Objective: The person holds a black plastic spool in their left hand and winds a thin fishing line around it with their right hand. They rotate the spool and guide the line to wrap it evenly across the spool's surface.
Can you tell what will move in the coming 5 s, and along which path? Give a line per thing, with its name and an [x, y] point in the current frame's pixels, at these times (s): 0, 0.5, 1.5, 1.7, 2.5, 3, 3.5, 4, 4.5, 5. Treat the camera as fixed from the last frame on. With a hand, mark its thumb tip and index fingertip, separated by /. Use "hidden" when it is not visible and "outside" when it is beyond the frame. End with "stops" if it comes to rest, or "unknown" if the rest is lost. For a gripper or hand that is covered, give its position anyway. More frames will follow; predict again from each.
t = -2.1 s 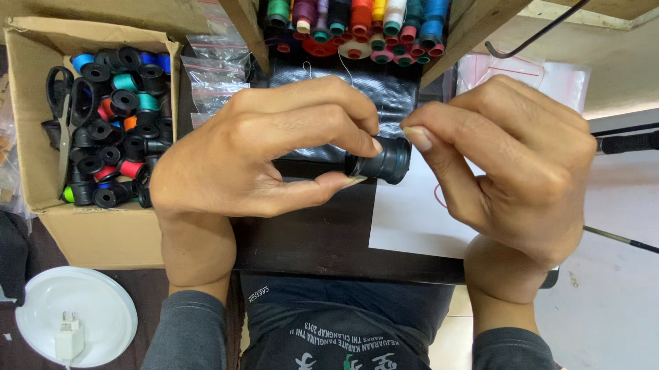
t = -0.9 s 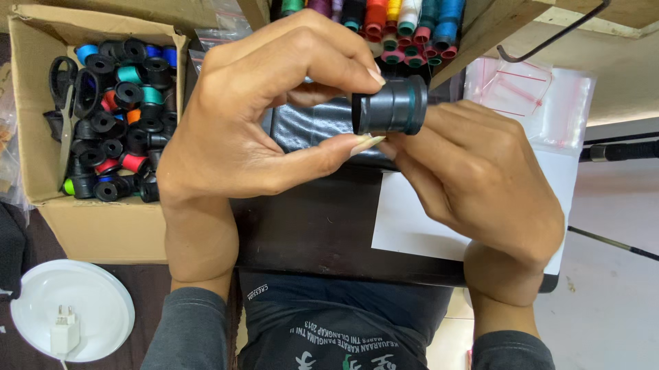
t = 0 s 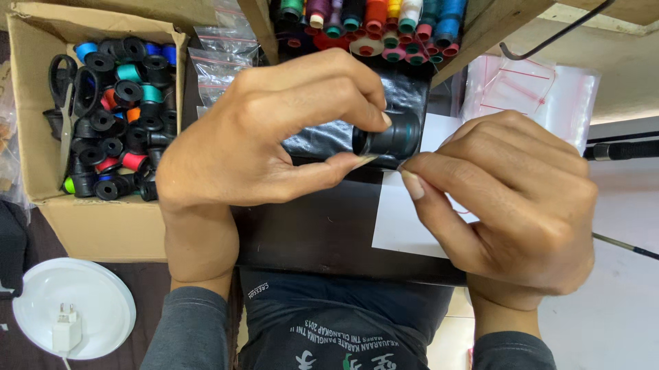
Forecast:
black plastic spool: [387, 136] [387, 153] [390, 143] [386, 117] [380, 114] [381, 145] [383, 157] [387, 171] [388, 144] [374, 109]
thin teal fishing line: [402, 162] [410, 146] [405, 115] [406, 143] [389, 159] [406, 143] [406, 133] [400, 123] [411, 117] [382, 136]
left hand: [370, 141]/[376, 126] [363, 157]/[379, 146] [361, 169]/[370, 126] [362, 147]/[360, 98] [367, 134]/[365, 104] [362, 162]/[373, 130] [359, 171]/[377, 146] [353, 188]/[373, 165] [365, 170]/[368, 122] [365, 117]/[362, 99]
right hand: [414, 160]/[415, 173] [426, 136]/[429, 143] [428, 101]/[396, 109] [394, 122]/[390, 122] [401, 174]/[398, 171] [424, 134]/[421, 138] [426, 123]/[418, 126] [416, 105]/[409, 118] [419, 117]/[425, 143] [384, 157]/[375, 144]

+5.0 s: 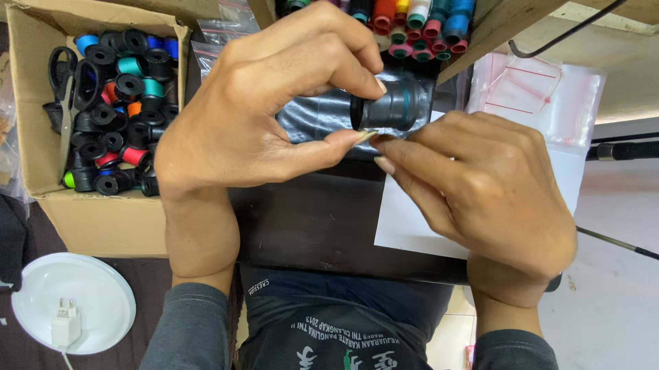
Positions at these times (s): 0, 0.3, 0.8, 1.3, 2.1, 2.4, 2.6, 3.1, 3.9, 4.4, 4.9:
black plastic spool: [384, 106] [385, 114] [387, 138] [393, 155] [396, 162] [400, 160] [404, 143] [394, 104] [394, 111] [395, 135] [397, 159]
thin teal fishing line: [389, 134] [388, 151] [411, 145] [416, 127] [415, 121] [408, 125] [416, 116] [399, 135] [404, 156] [424, 149] [425, 126]
left hand: [375, 114]/[372, 95] [361, 113]/[373, 108] [366, 136]/[377, 130] [371, 156]/[381, 149] [375, 171]/[381, 158] [372, 173]/[382, 155] [379, 165]/[385, 129] [372, 129]/[372, 83] [377, 138]/[373, 99] [379, 151]/[386, 123] [373, 175]/[383, 150]
right hand: [390, 154]/[382, 141] [392, 170]/[393, 162] [427, 130]/[428, 145] [432, 109]/[427, 120] [428, 96]/[425, 110] [421, 97]/[414, 113] [444, 106]/[412, 113] [386, 153]/[395, 154] [413, 166]/[415, 172] [441, 138]/[437, 146] [446, 110]/[439, 115]

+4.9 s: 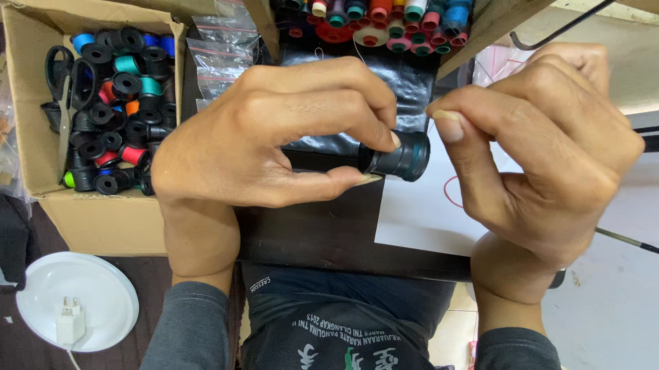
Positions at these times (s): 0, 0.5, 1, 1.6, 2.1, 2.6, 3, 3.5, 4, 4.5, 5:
black plastic spool: [395, 155] [398, 162] [391, 112] [389, 109] [390, 115] [392, 155] [393, 173] [398, 134] [388, 104] [388, 109] [390, 135]
thin teal fishing line: [425, 121] [413, 114] [410, 140] [396, 143] [407, 160] [419, 139] [417, 124] [415, 104] [400, 137] [395, 155] [417, 160]
left hand: [371, 172]/[382, 147] [362, 180]/[385, 155] [365, 148]/[366, 93] [371, 141]/[365, 87] [370, 143]/[377, 100] [364, 175]/[384, 140] [356, 196]/[380, 161] [372, 166]/[377, 112] [367, 135]/[362, 79] [370, 141]/[365, 87] [369, 158]/[382, 113]
right hand: [446, 104]/[440, 109] [425, 86]/[420, 100] [390, 115]/[404, 127] [385, 161]/[396, 165] [425, 168]/[419, 177] [445, 124]/[438, 130] [436, 102]/[428, 116] [410, 113]/[402, 116] [382, 155]/[385, 158] [407, 167]/[402, 173] [447, 157]/[434, 165]

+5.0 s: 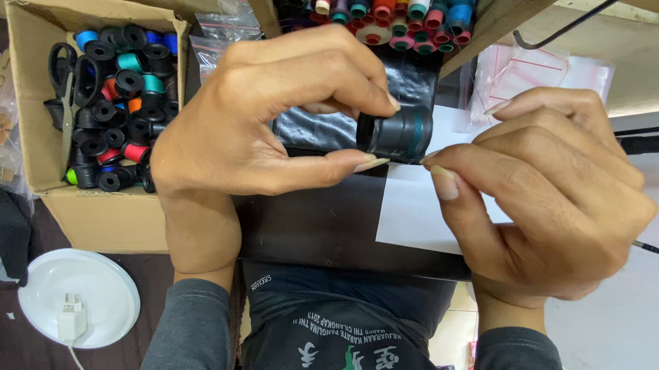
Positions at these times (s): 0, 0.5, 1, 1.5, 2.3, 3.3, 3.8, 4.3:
black plastic spool: [394, 134] [396, 158] [400, 169] [402, 157] [396, 90] [407, 125] [414, 142] [414, 138]
thin teal fishing line: [421, 158] [425, 135] [424, 121] [411, 122] [405, 116] [406, 178] [431, 180] [448, 186]
left hand: [374, 156]/[387, 111] [369, 178]/[390, 141] [367, 189]/[390, 158] [369, 180]/[389, 137] [380, 123]/[370, 64] [386, 155]/[390, 112] [397, 166]/[402, 129] [400, 160]/[405, 120]
right hand: [451, 156]/[438, 164] [449, 121]/[444, 134] [444, 94]/[440, 111] [405, 97]/[406, 107] [385, 138]/[387, 134] [415, 223]/[413, 207] [459, 196]/[452, 190] [503, 194]/[484, 197]

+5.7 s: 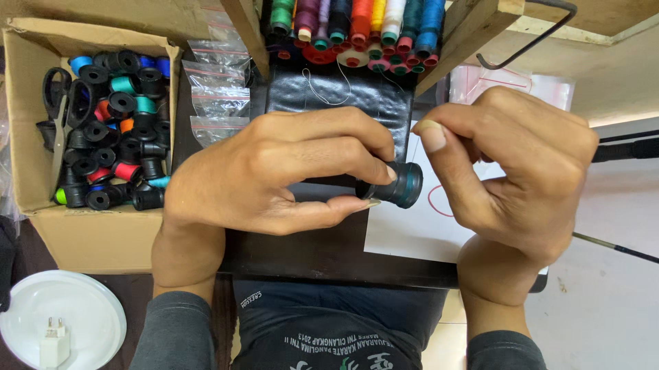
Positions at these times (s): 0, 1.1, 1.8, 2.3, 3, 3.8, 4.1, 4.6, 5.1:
black plastic spool: [390, 184] [389, 182] [376, 118] [375, 113] [386, 164] [390, 185] [391, 185] [385, 134] [375, 120]
thin teal fishing line: [412, 144] [400, 144] [384, 150] [388, 179] [416, 182] [411, 145] [403, 142] [402, 161] [382, 168]
left hand: [366, 200]/[382, 180] [360, 201]/[377, 179] [362, 143]/[360, 104] [364, 139]/[359, 105] [366, 176]/[377, 159] [365, 196]/[377, 186] [363, 200]/[375, 187] [358, 159]/[369, 121] [356, 141]/[361, 106]
right hand: [437, 112]/[430, 137] [409, 116]/[406, 134] [379, 174]/[385, 171] [399, 212]/[391, 205] [444, 177]/[443, 165] [431, 118]/[423, 135] [412, 113]/[410, 132] [387, 148]/[386, 140] [390, 196]/[383, 189]

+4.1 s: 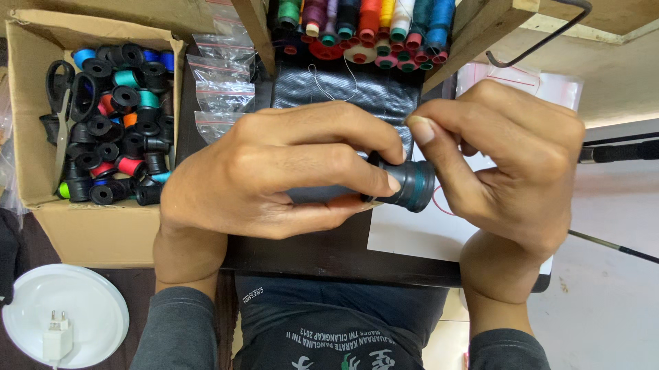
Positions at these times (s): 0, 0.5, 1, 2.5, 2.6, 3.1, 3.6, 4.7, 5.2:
black plastic spool: [401, 184] [397, 132] [386, 117] [400, 175] [400, 157] [386, 114] [392, 133] [397, 180] [396, 151]
thin teal fishing line: [412, 140] [409, 159] [391, 166] [409, 143] [412, 131] [386, 159] [409, 175] [416, 138] [411, 126]
left hand: [372, 199]/[385, 186] [369, 158]/[381, 119] [367, 139]/[373, 103] [372, 193]/[386, 174] [367, 183]/[387, 148] [371, 139]/[373, 103] [372, 148]/[380, 126] [373, 194]/[387, 180] [366, 177]/[381, 139]
right hand: [422, 111]/[418, 130] [395, 146]/[394, 138] [398, 195]/[391, 188] [418, 110]/[405, 127] [420, 126]/[408, 123] [388, 179]/[385, 176] [424, 190]/[424, 193] [434, 108]/[426, 123] [411, 124]/[394, 127]

